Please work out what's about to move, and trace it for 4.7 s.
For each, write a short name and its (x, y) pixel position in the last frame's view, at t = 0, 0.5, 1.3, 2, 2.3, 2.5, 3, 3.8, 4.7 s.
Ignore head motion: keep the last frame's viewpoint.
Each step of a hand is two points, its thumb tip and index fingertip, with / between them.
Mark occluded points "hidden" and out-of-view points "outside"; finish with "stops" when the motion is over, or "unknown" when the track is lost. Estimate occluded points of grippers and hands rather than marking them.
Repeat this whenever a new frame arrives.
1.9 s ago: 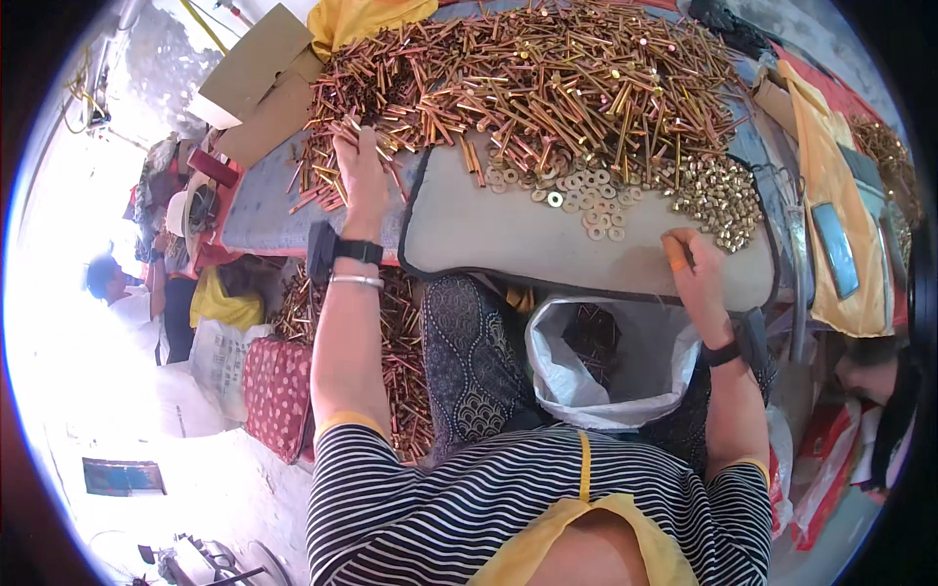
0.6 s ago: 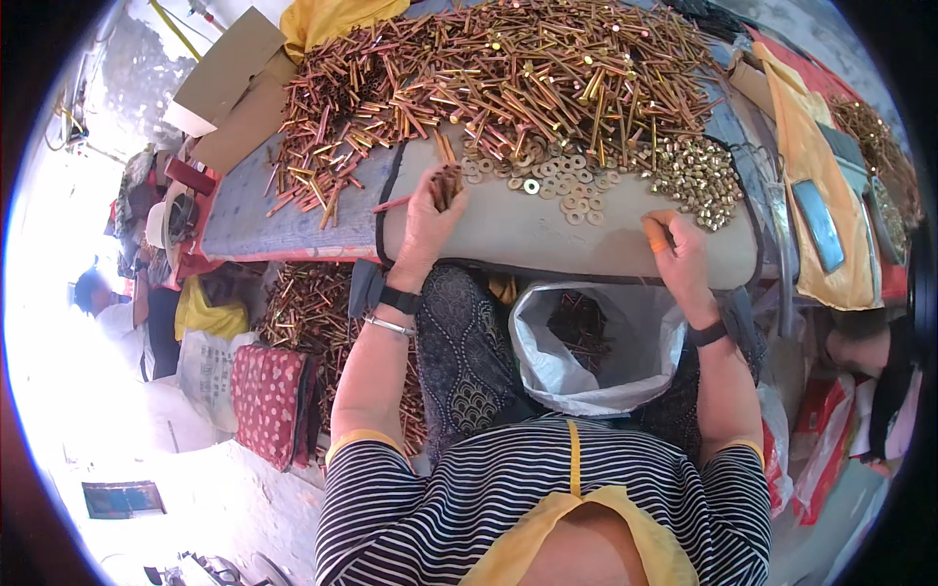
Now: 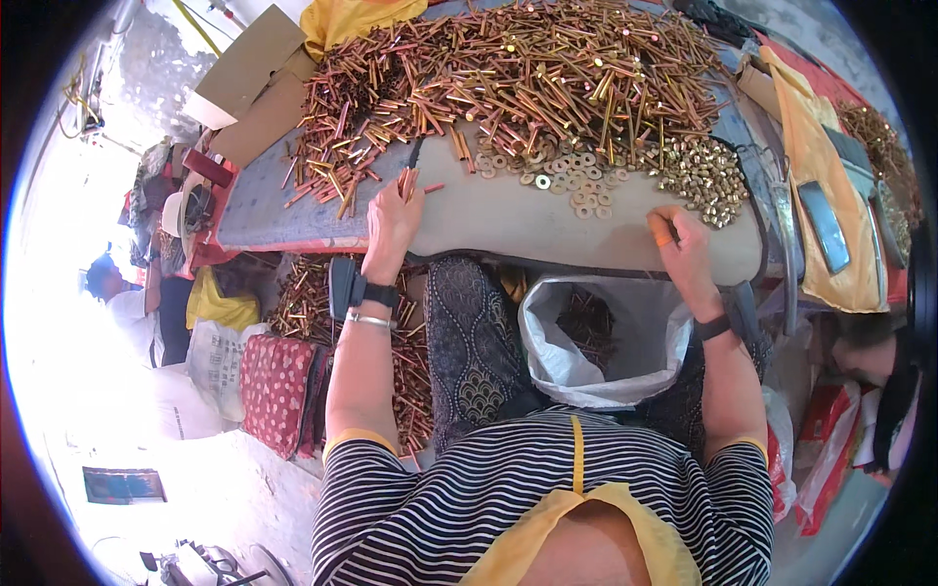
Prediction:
bunch of copper-colored metal sleeves: (407, 183) (465, 159) (529, 186) (524, 189) (529, 180) (529, 180) (537, 183) (548, 196) (578, 206)
long brass-colored bolt: hidden hidden hidden (613, 142) (625, 218) (612, 219) (627, 227) (627, 211) (610, 207)
flat metal washer: hidden hidden hidden hidden (599, 213) (603, 217) (616, 225) (617, 208) (595, 217)
left hand: (419, 187)/(402, 184) (489, 161)/(486, 147) (539, 174)/(548, 157) (541, 180)/(549, 167) (543, 170)/(547, 158) (542, 167)/(544, 154) (550, 168)/(557, 163) (567, 185)/(573, 184) (598, 210)/(600, 199)
right hand: (652, 220)/(655, 216) (651, 221)/(653, 217) (575, 145)/(574, 126) (620, 158)/(617, 139) (639, 227)/(629, 213) (632, 229)/(628, 227) (647, 231)/(626, 221) (646, 222)/(629, 199) (614, 226)/(624, 180)

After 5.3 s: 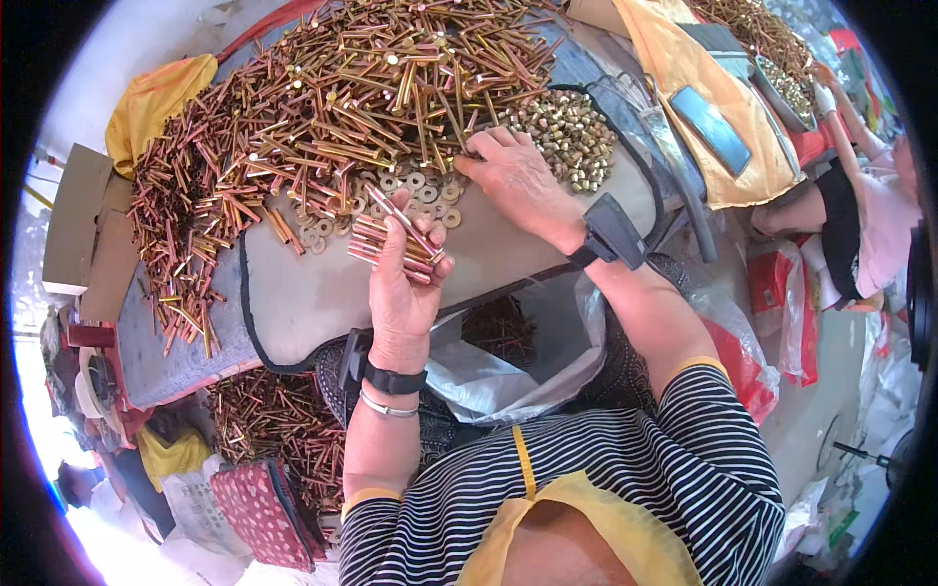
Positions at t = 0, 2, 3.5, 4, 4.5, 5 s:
bunch of copper-colored metal sleeves: (391, 246) (448, 266) (461, 272) stops
long brass-colored bolt: (403, 223) (492, 258) stops
flat metal washer: (437, 256) (469, 315) hidden hidden hidden hidden
left hand: (393, 219)/(403, 194) (486, 270)/(495, 263) (487, 275)/(489, 269) stops
right hand: (483, 176)/(464, 165) (516, 230)/(503, 216) (510, 227)/(515, 219) (512, 234)/(512, 224) stops

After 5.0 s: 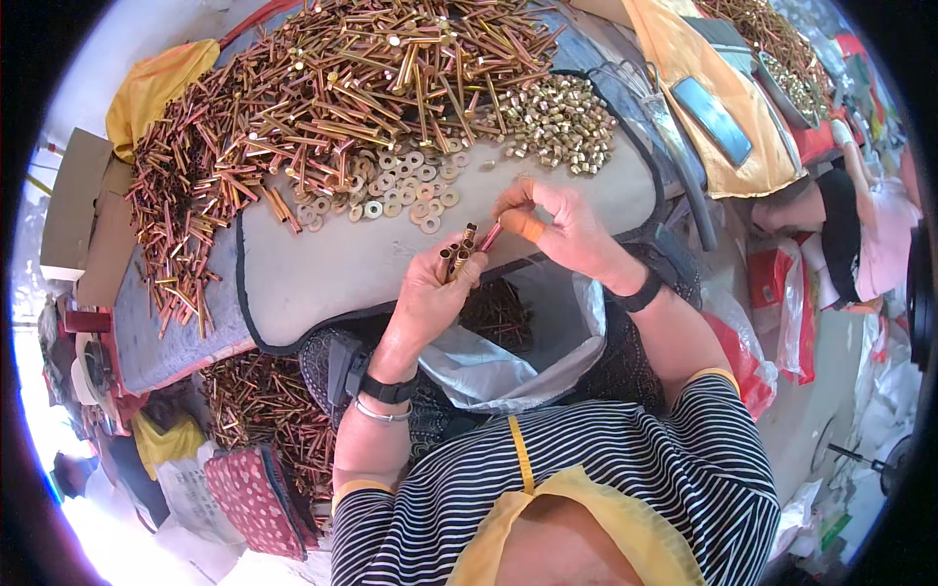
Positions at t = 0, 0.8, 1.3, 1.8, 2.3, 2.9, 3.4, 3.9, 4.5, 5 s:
bunch of copper-colored metal sleeves: (456, 253) (407, 247) (379, 236) (339, 239) (358, 234) (373, 238) (404, 242) (407, 240) (438, 241) (452, 250)
long brass-colored bolt: (491, 236) (482, 340) hidden hidden hidden hidden hidden hidden hidden hidden
long brass-colored bolt: hidden hidden (447, 117) (453, 197) (481, 211) (452, 217) (420, 220) (424, 205) (478, 221) (494, 234)
flat metal washer: hidden hidden hidden hidden (471, 214) (443, 216) (452, 242) hidden hidden hidden
small brass cone nut: hidden hidden hidden hidden hidden hidden hidden hidden (507, 184) (505, 214)
left hand: (482, 260)/(485, 252) (441, 251)/(447, 227) (401, 221)/(407, 198) (341, 217)/(349, 202) (364, 210)/(373, 191) (400, 216)/(403, 205) (404, 216)/(421, 201) (426, 218)/(445, 207) (472, 239)/(485, 240) (485, 251)/(494, 250)
right hand: (504, 210)/(505, 206) (453, 130)/(455, 116) (461, 87)/(459, 84) (486, 200)/(487, 196) (502, 210)/(478, 205) (466, 226)/(448, 191) (499, 165)/(490, 149) (501, 171)/(491, 157) (514, 187)/(499, 177) (509, 209)/(502, 201)

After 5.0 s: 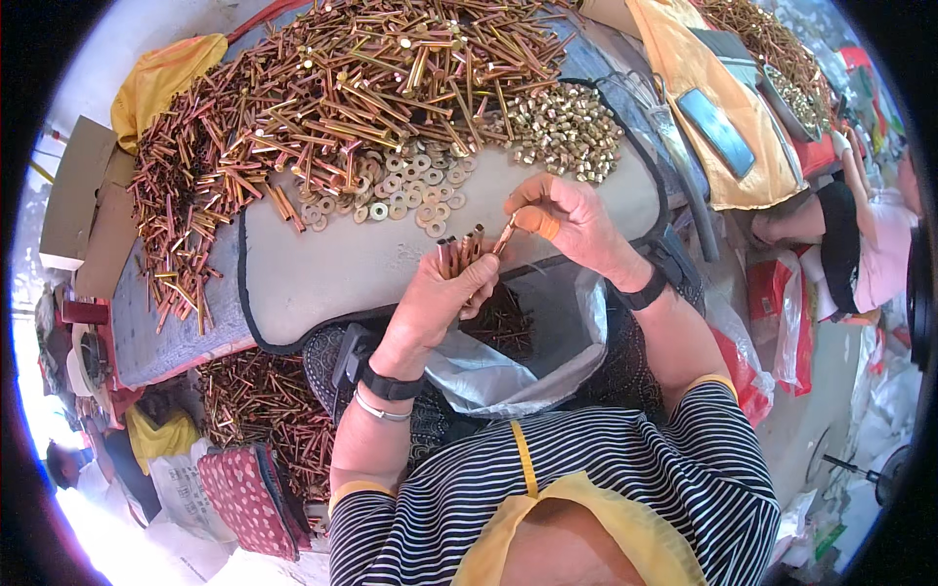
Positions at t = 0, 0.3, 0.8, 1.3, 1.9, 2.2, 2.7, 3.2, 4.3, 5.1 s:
bunch of copper-colored metal sleeves: (460, 253) (488, 262) (466, 254) (462, 254) (466, 257) (466, 258) (468, 258) (482, 286) (386, 232) (342, 239)
long brass-colored bolt: (503, 239) (504, 234) (496, 236) (495, 232) (496, 241) (497, 241) (495, 245) (517, 264) hidden hidden
left hand: (493, 256)/(501, 255) (485, 255)/(488, 238) (486, 254)/(493, 253) (487, 258)/(492, 257) (488, 262)/(494, 259) (490, 261)/(493, 264) (490, 264)/(491, 268) (485, 280)/(492, 257) (391, 212)/(405, 200) (327, 217)/(339, 196)
right hand: (519, 214)/(512, 207) (506, 213)/(525, 211) (511, 212)/(524, 212) (512, 212)/(516, 202) (512, 219)/(517, 212) (509, 221)/(514, 212) (508, 228)/(513, 220) (513, 215)/(513, 209) (436, 123)/(445, 114) (476, 223)/(463, 208)

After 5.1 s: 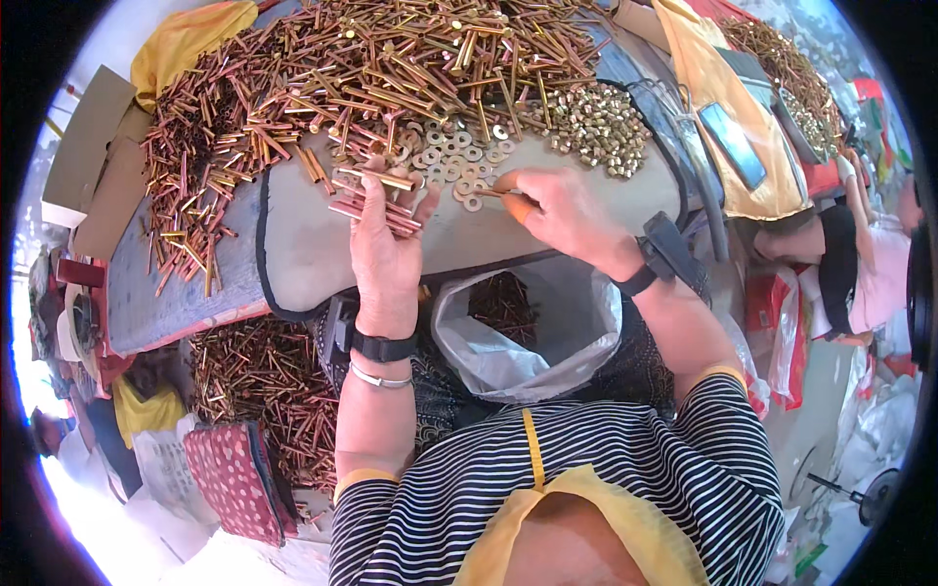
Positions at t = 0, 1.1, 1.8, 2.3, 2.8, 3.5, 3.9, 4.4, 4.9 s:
bunch of copper-colored metal sleeves: (374, 205) (417, 212) (457, 222) (453, 217) (522, 228) (551, 274) (562, 313) (577, 354) (543, 335)
long brass-colored bolt: (494, 193) (530, 185) (477, 197) (470, 179) (543, 217) (577, 254) (582, 292) (591, 322) (577, 319)
flat metal washer: (473, 202) (516, 188) (502, 237) hidden hidden hidden hidden hidden hidden
left hand: (363, 180)/(375, 162) (428, 185)/(432, 178) (475, 194)/(486, 179) (473, 194)/(488, 185) (541, 233)/(550, 232) (573, 285)/(571, 273) (554, 323)/(556, 308) (559, 358)/(567, 341) (557, 347)/(569, 319)
right hand: (511, 201)/(499, 186) (538, 200)/(521, 183) (589, 160)/(588, 141) (579, 195)/(568, 182) (574, 198)/(569, 184) (596, 228)/(595, 226) (595, 266)/(596, 267) (604, 297)/(608, 307) (599, 309)/(598, 298)

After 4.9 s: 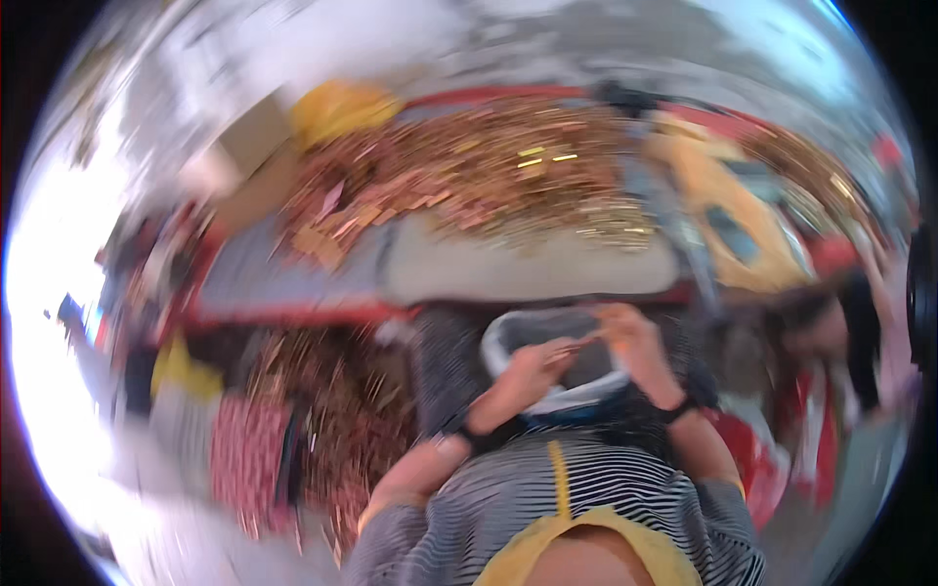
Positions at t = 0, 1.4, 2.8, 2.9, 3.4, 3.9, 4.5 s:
bunch of copper-colored metal sleeves: (561, 352) (545, 360) (536, 317) (500, 260) (492, 254) stops
long brass-colored bolt: (586, 340) (577, 349) (556, 353) hidden hidden hidden hidden
long brass-colored bolt: hidden hidden hidden hidden hidden (519, 193) (559, 256)
left hand: (570, 362)/(581, 342) (565, 361)/(570, 352) (545, 319)/(551, 309) (527, 267)/(535, 261) (497, 237)/(511, 227) (494, 241)/(502, 234) (485, 232)/(495, 225)
right hand: (601, 331)/(601, 325) (587, 337)/(586, 336) (588, 303)/(589, 304) (576, 273)/(578, 268) (513, 219)/(514, 212) (531, 202)/(533, 197) (574, 264)/(570, 257)

